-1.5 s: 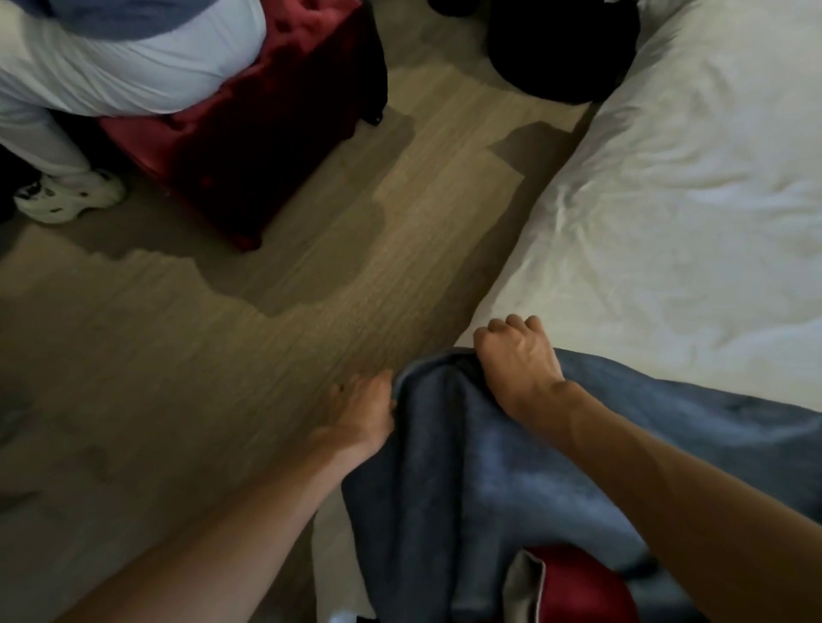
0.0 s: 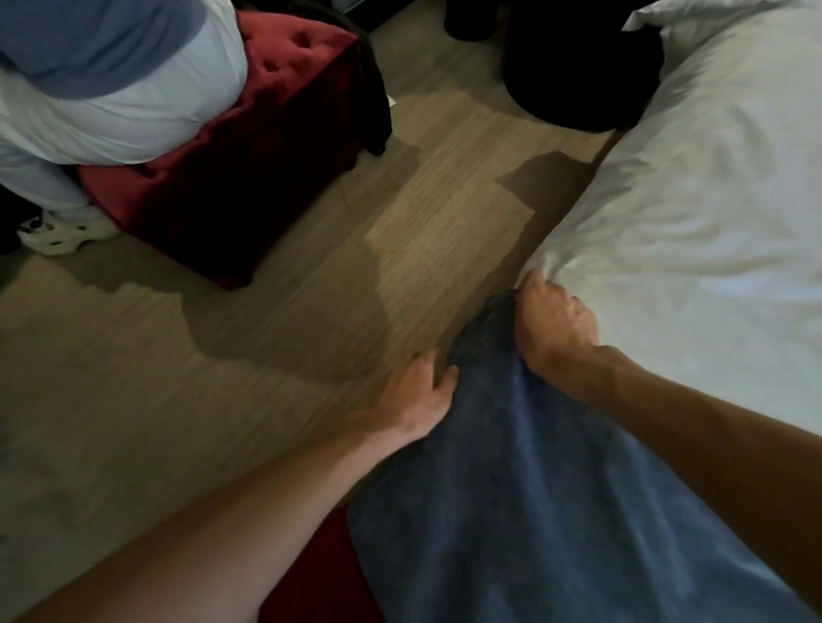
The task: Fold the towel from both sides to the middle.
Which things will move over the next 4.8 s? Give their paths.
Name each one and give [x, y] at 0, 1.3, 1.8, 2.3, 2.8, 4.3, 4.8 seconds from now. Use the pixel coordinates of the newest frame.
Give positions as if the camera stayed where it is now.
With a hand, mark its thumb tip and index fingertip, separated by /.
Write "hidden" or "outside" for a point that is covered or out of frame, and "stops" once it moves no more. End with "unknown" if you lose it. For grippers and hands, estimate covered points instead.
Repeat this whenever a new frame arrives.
blue-gray towel with red stripe: [539, 501] outside outside outside outside outside outside
left hand: [455, 364]/[440, 351] [730, 423]/[727, 420] [727, 444]/[719, 438] [745, 408]/[744, 369] [737, 577]/[751, 499] outside outside
right hand: [533, 305]/[532, 291] [805, 549]/[814, 540] outside outside outside outside outside

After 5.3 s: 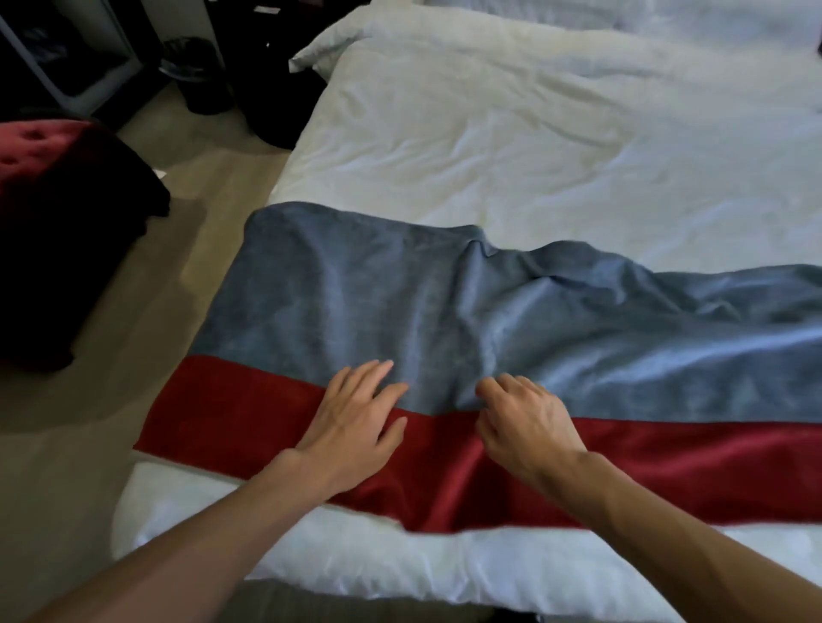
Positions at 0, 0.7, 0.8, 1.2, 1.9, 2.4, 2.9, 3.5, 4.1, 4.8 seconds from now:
blue-gray towel with red stripe: [514, 360] [514, 360] [514, 360] [547, 378] [568, 369] [593, 373] [593, 373] [655, 372] [728, 394] [775, 383]
left hand: [400, 422]/[399, 387] [549, 296]/[543, 270] [542, 283]/[541, 259] [546, 248]/[544, 239] [591, 272]/[580, 241] [605, 296]/[601, 277] [650, 416]/[645, 383] [695, 519]/[680, 516] [746, 516]/[713, 486] [772, 346]/[749, 331]
right hand: [488, 417]/[490, 407] [614, 275]/[612, 266] [614, 253]/[612, 239] [608, 266]/[608, 262] [604, 270]/[608, 246] [617, 297]/[615, 276] [695, 449]/[681, 410] [773, 549]/[758, 541] [792, 530]/[787, 528] [810, 360]/[801, 357]

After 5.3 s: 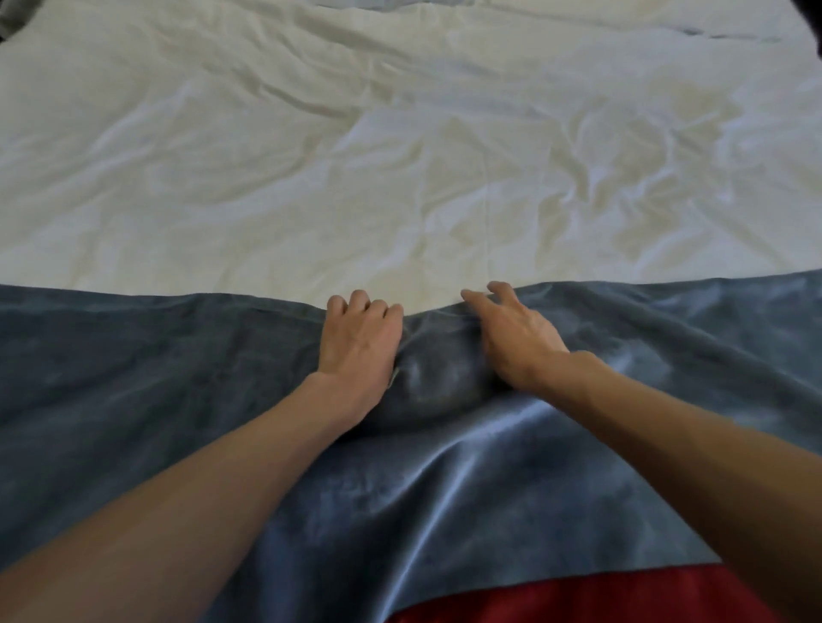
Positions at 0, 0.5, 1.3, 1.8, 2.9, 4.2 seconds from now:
blue-gray towel with red stripe: [398, 456] [436, 436] [456, 467] [523, 517] outside [642, 454]
left hand: [395, 340]/[397, 320] [447, 311]/[462, 302] [491, 372]/[483, 322] outside/[551, 549] outside [638, 342]/[644, 290]
right hand: [495, 326]/[466, 291] [551, 314]/[549, 307] [516, 372]/[522, 336] outside/[620, 581] outside [727, 331]/[699, 309]

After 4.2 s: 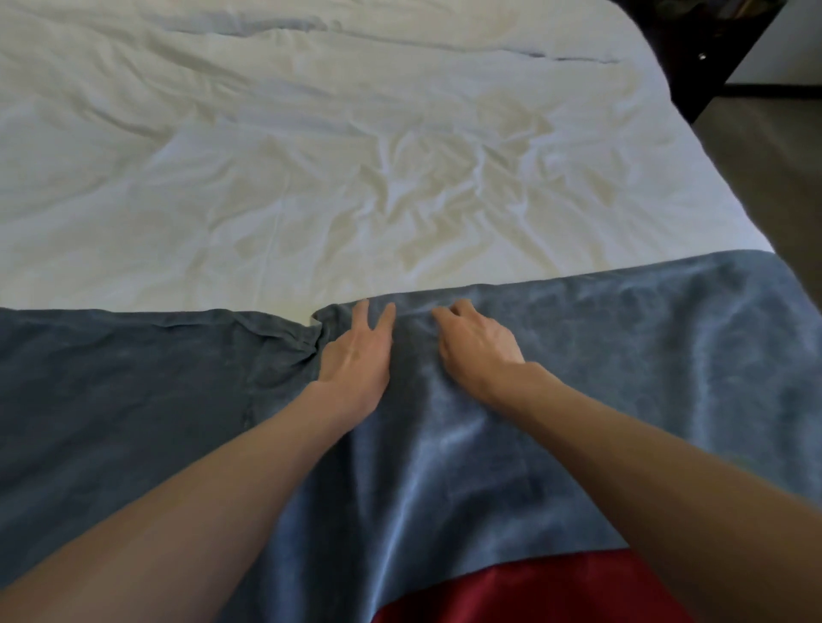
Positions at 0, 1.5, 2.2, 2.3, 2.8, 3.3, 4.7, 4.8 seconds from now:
blue-gray towel with red stripe: [366, 456] [383, 433] [424, 499] [424, 499] [447, 518] [473, 531] [592, 438] [592, 438]
left hand: [379, 347]/[388, 297] [446, 333]/[437, 291] [572, 530]/[546, 453] [588, 592]/[556, 508] outside outside [622, 337]/[621, 300] [602, 325]/[609, 284]
right hand: [449, 334]/[437, 315] [451, 332]/[451, 294] [613, 559]/[585, 490] outside/[601, 550] outside outside [689, 328]/[674, 292] [680, 312]/[666, 278]

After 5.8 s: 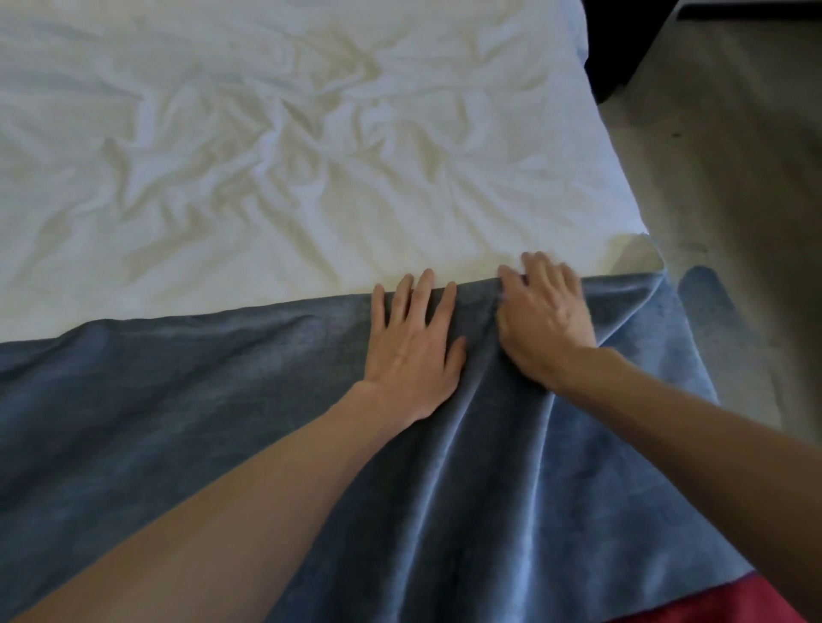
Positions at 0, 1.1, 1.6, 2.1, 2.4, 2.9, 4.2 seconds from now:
blue-gray towel with red stripe: [372, 482] outside [344, 608] [377, 525] [390, 501] [390, 501] [436, 500]
left hand: [458, 334]/[443, 284] outside/[617, 574] outside outside outside outside/[801, 472] outside
right hand: [503, 302]/[509, 268] outside/[706, 573] outside outside outside outside outside

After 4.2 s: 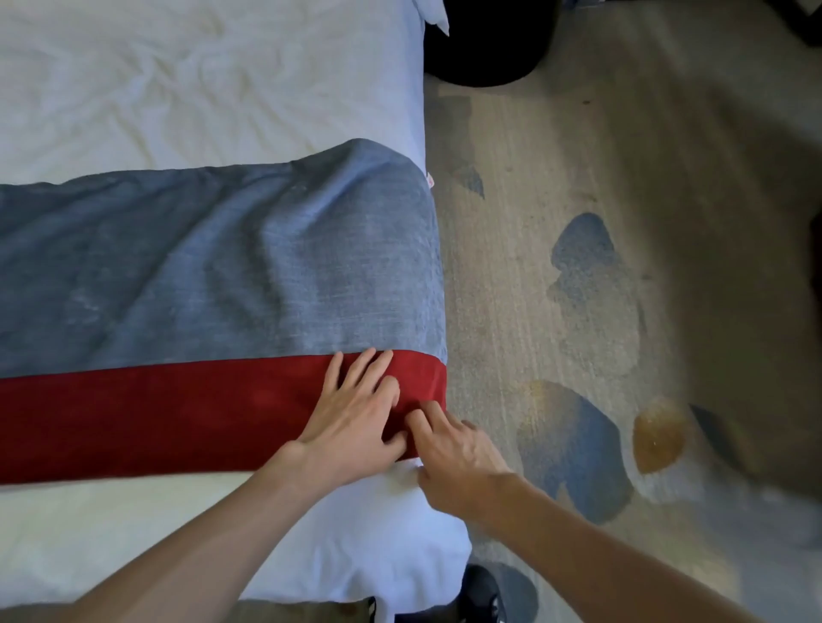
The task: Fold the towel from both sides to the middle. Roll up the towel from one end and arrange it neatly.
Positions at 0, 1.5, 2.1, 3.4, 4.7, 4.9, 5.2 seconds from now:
blue-gray towel with red stripe: [225, 321] [216, 317] [197, 310] [127, 277] [162, 254] [159, 265] [159, 265]
left hand: [401, 430]/[391, 404] [385, 388]/[358, 332] [386, 391]/[358, 337] [316, 457]/[278, 472] [350, 490]/[367, 498] [339, 422]/[294, 462] [350, 384]/[295, 418]
right hand: [426, 462]/[412, 429] [393, 417]/[390, 373] [398, 354]/[390, 343] [344, 191]/[344, 183] [371, 176]/[392, 179] [350, 199]/[333, 179] [364, 228]/[327, 211]

